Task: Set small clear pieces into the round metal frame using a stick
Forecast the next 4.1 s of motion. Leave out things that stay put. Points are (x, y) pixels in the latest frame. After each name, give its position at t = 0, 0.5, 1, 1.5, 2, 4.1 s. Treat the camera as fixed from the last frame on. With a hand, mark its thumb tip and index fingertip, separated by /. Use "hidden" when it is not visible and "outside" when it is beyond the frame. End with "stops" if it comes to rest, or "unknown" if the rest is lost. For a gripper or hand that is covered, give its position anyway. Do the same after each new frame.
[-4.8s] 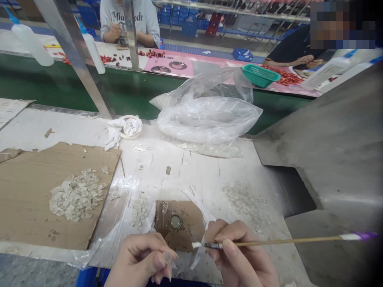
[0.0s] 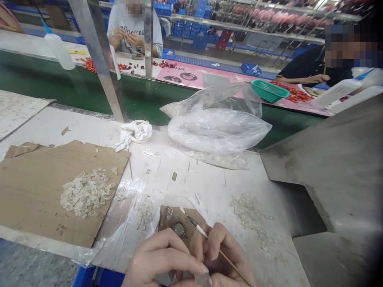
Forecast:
thin wooden brush with purple end: (233, 266) (233, 281) (227, 274) (225, 271) (247, 263) (273, 259)
small clear plastic piece: (204, 280) (194, 273) (186, 266) hidden hidden hidden
right hand: (210, 286)/(215, 262) outside (197, 265)/(204, 256) (196, 226)/(188, 224) (190, 232)/(185, 241) (204, 229)/(200, 245)

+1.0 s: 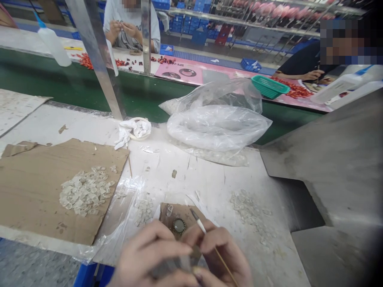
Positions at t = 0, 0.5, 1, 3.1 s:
thin wooden brush with purple end: (227, 269) (224, 266) (246, 258) (272, 253)
left hand: (177, 259)/(178, 245) (132, 205)/(138, 201) (137, 210)/(143, 212) (167, 240)/(166, 237)
right hand: (198, 261)/(204, 252) (195, 222)/(188, 221) (190, 229)/(185, 237) (204, 225)/(199, 241)

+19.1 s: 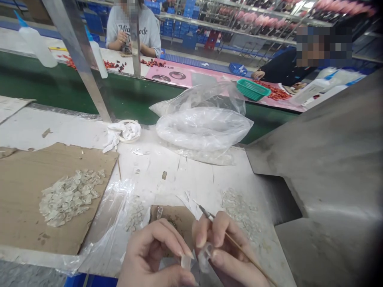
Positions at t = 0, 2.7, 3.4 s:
thin wooden brush with purple end: (247, 257) hidden (231, 255)
left hand: (203, 277)/(181, 255) (133, 225)/(133, 221) (122, 227)/(125, 229)

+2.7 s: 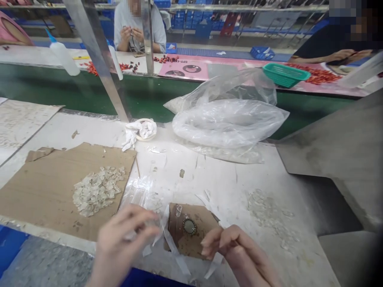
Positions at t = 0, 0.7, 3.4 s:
thin wooden brush with purple end: hidden (265, 266) (322, 285)
left hand: (155, 222)/(154, 218) (142, 223)/(146, 225) (193, 255)/(183, 255)

